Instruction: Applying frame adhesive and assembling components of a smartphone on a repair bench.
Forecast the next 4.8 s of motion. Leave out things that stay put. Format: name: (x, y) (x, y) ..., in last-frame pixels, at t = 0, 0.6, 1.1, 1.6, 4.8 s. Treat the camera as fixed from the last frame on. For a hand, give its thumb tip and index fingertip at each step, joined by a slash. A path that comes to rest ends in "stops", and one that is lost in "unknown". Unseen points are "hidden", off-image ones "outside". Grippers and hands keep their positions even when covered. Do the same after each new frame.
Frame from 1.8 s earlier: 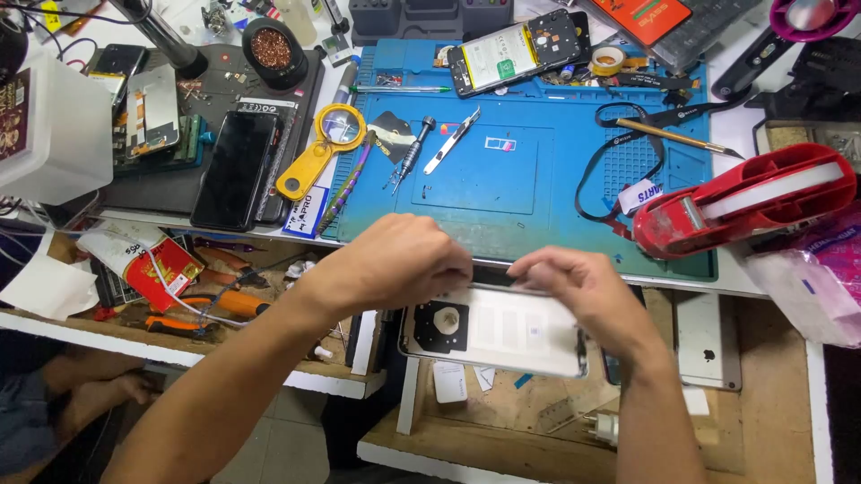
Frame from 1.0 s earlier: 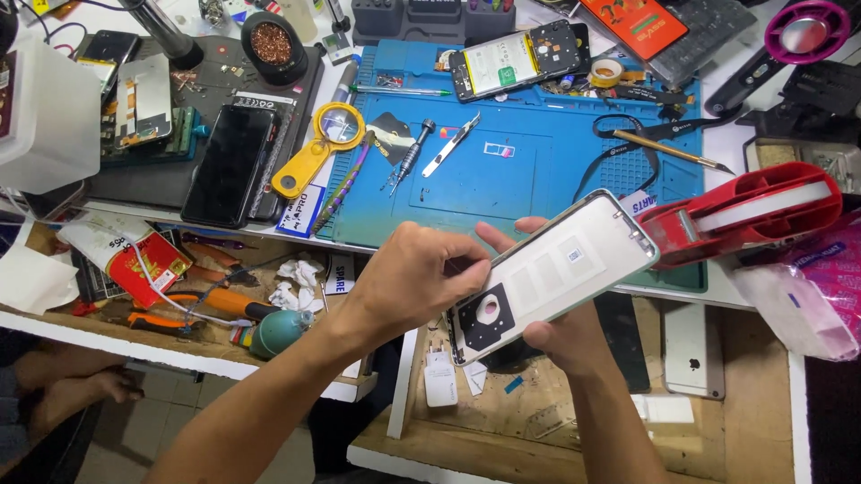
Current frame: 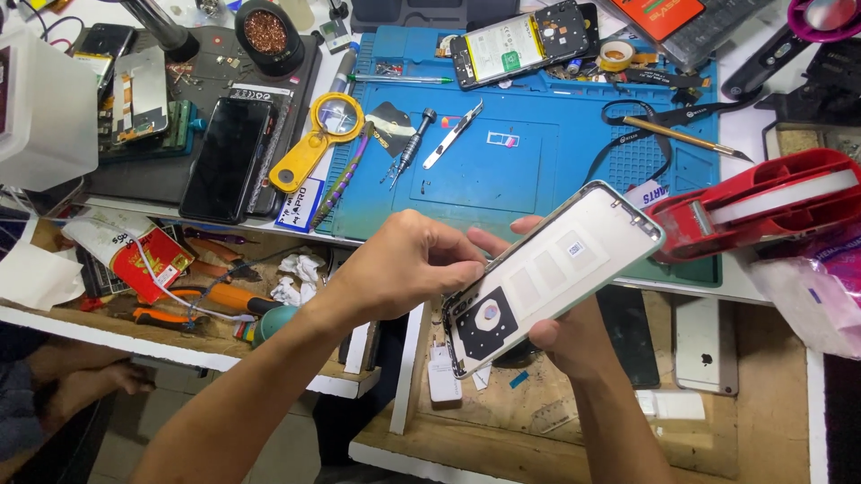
mint and white phone back cover: (552, 276) (545, 279) (543, 281) (540, 284) (543, 260)
left hand: (480, 269)/(487, 282) (471, 273)/(450, 301) (469, 281)/(462, 302) (465, 285)/(463, 305) (500, 224)/(471, 233)
right hand: (538, 333)/(517, 228) (533, 335)/(508, 234) (538, 328)/(509, 238) (531, 325)/(503, 240) unknown

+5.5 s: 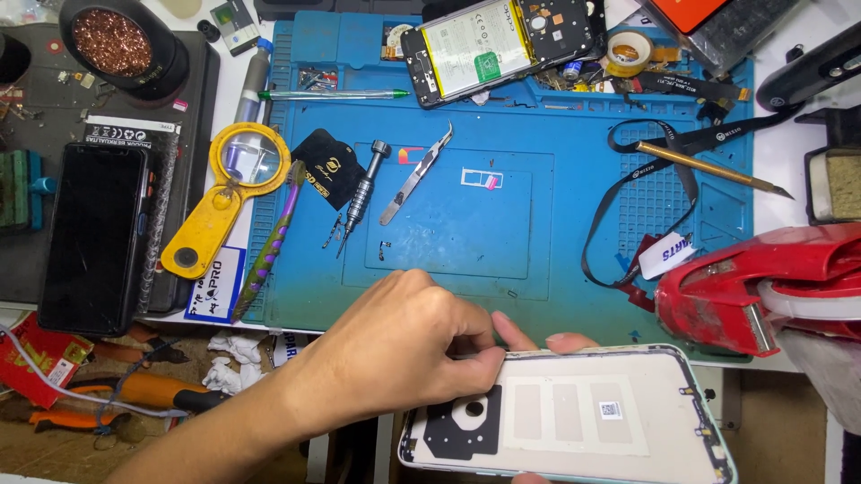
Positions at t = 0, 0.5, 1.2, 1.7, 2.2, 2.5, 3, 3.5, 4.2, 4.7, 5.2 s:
mint and white phone back cover: (562, 417) (563, 420) (588, 390) (595, 388) (577, 472) (573, 473) (575, 476) (572, 474) (571, 472) (567, 478) (574, 468)
left hand: (484, 347)/(456, 365) (490, 351)/(457, 372) (440, 315)/(442, 263) (288, 359)/(288, 277) (463, 419)/(461, 392) (473, 409)/(474, 397) (466, 404)/(469, 413) (465, 409)/(466, 417) (469, 408)/(459, 425) (472, 418)/(464, 429) (477, 413)/(476, 414)

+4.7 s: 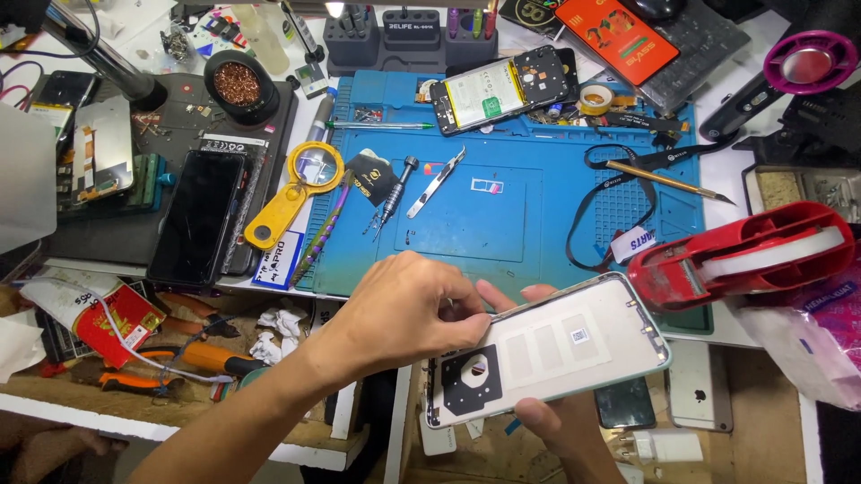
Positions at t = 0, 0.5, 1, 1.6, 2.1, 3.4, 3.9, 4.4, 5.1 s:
mint and white phone back cover: (545, 350) (550, 344) (549, 343) (543, 345) (579, 305) (557, 314) (549, 319) stops
purple and green toothbrush: (324, 229) (324, 229) (324, 229) (324, 229) (324, 229) (441, 294) (458, 303) (429, 306) (427, 306)
left hand: (478, 317)/(472, 332) (482, 314)/(481, 323) (476, 313)/(468, 332) (466, 319)/(456, 339) (323, 251)/(322, 230) (415, 313)/(425, 290) (422, 310)/(434, 299) (398, 316)/(411, 310) (393, 315)/(406, 312)
right hand: (522, 401)/(527, 295) (531, 384)/(526, 292) (530, 384)/(525, 291) (525, 386)/(521, 292) (568, 331)/(555, 273) (553, 340)/(539, 271) (542, 351)/(535, 276) stops

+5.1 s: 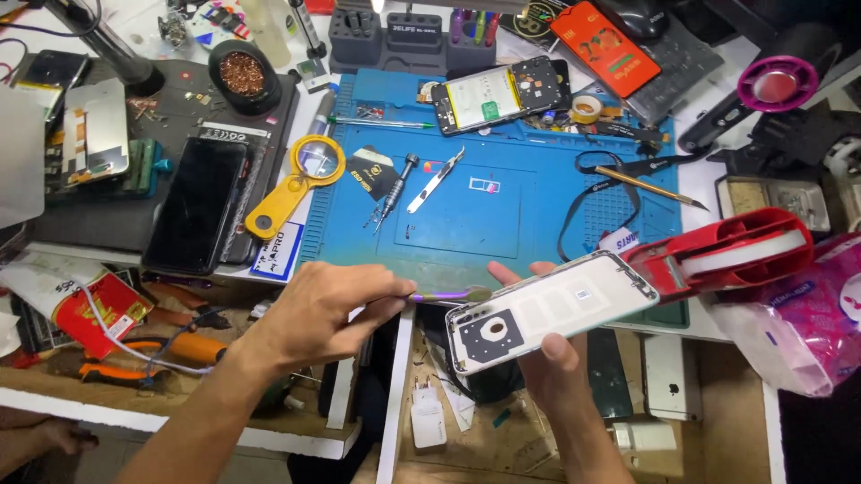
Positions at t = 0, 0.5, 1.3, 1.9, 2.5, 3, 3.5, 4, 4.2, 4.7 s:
mint and white phone back cover: (549, 312) (543, 313) (526, 333) (521, 338) (519, 337) (513, 341) (532, 321) (485, 349) (424, 441) (468, 355)
purple and green toothbrush: (430, 296) (449, 295) (309, 228) stops
left hand: (401, 302)/(413, 300) (412, 300)/(423, 302) (450, 312)/(457, 314) (464, 337)/(468, 340) (462, 336)/(466, 342) (459, 335)/(459, 348) (448, 333)/(439, 252) (416, 410)/(361, 227) (343, 459)/(359, 236) (359, 434)/(419, 257)
right hand: (543, 339)/(532, 270) (538, 342)/(526, 272) (521, 371)/(500, 281) (519, 367)/(501, 277) (515, 367)/(501, 276) (506, 374)/(490, 287) (520, 362)/(506, 272) (573, 413)/(477, 291) (561, 345)/(438, 344) (484, 363)/(457, 325)

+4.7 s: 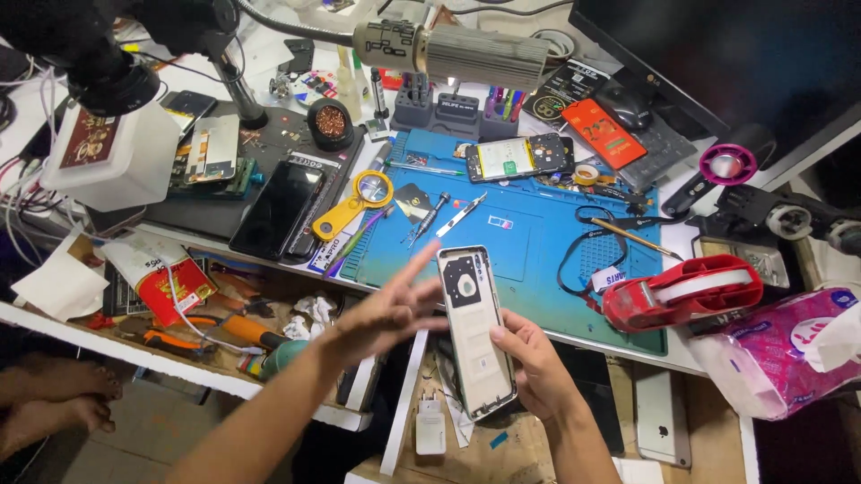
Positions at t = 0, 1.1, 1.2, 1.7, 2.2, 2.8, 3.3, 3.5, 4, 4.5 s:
mint and white phone back cover: (476, 331) (344, 255) (342, 255) (340, 255) (338, 252) (395, 275) (469, 345) (472, 352) (479, 361) (490, 361)
opened phone body with exposed battery: (517, 157) (517, 157) (514, 161) (519, 162) (517, 161) (530, 302) (523, 373) (515, 375) stops
left hand: (410, 314)/(449, 244) (306, 254)/(373, 239) (303, 257)/(369, 239) (299, 258)/(367, 238) (297, 256)/(364, 236) (363, 276)/(423, 278) (460, 352)/(476, 343) (465, 360)/(478, 344) (473, 372)/(486, 343) (489, 383)/(489, 342)
right hand: (489, 333)/(470, 310) (510, 167)/(516, 178) (513, 167)/(512, 179) (514, 165)/(510, 177) (515, 156)/(520, 161) (537, 301)/(533, 279) (524, 371)/(526, 343) (518, 367)/(515, 341) (510, 359)/(505, 342) (504, 366)/(500, 345)

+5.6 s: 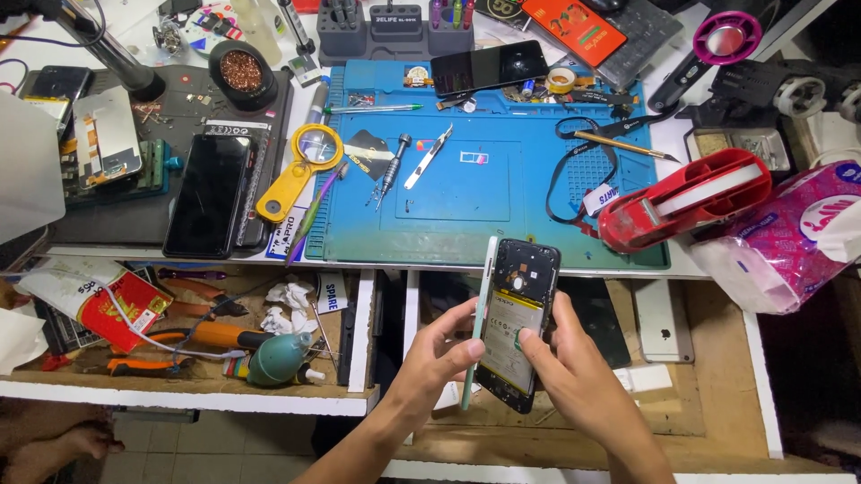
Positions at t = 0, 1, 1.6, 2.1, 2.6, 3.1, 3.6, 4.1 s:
mint and white phone back cover: (480, 323) (489, 325) (500, 322) stops
left hand: (479, 345)/(489, 298) (489, 352)/(488, 297) (516, 365)/(482, 296) (518, 368)/(480, 297) (512, 359)/(480, 295) (516, 366)/(482, 296) stops
right hand: (522, 325)/(514, 299) (520, 328)/(512, 315) (520, 334)/(506, 295) (521, 342)/(506, 295) (503, 342)/(497, 298) (518, 340)/(497, 299) (519, 338)/(503, 298) (508, 345)/(497, 311)

